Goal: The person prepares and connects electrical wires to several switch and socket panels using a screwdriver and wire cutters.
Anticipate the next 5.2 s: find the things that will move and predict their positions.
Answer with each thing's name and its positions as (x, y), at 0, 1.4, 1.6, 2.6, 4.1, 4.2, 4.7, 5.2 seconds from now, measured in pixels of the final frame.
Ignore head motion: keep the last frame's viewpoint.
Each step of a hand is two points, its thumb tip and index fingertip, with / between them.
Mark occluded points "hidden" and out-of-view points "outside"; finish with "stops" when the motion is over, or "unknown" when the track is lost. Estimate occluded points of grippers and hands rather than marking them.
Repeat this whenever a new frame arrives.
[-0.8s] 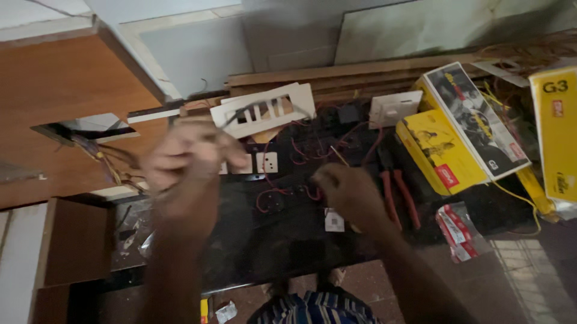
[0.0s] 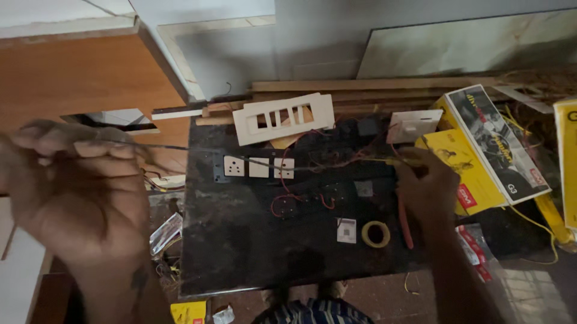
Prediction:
black wire: (203, 152) (274, 145) (282, 148) hidden (291, 111) stops
yellow-handled screwdriver: (401, 162) (411, 177) (398, 181) stops
loose red wire: hidden hidden hidden (364, 120) (314, 120) stops
black socket panel with red wiring: (311, 200) (311, 200) (311, 200) (311, 200) (303, 210) (305, 211) (386, 156) (380, 123)
left hand: (15, 159)/(47, 182) (281, 161)/(278, 174) (289, 170)/(286, 180) (309, 153)/(309, 145) (272, 196)/(263, 199) (270, 194)/(272, 201) (267, 183)/(269, 144) (269, 166)/(276, 139)
right hand: (398, 162)/(404, 150) (413, 184)/(419, 178) (385, 189)/(395, 177) (555, 156)/(544, 123) (317, 236)/(311, 185) (317, 238)/(308, 184) (389, 169)/(382, 163) (390, 130)/(374, 125)

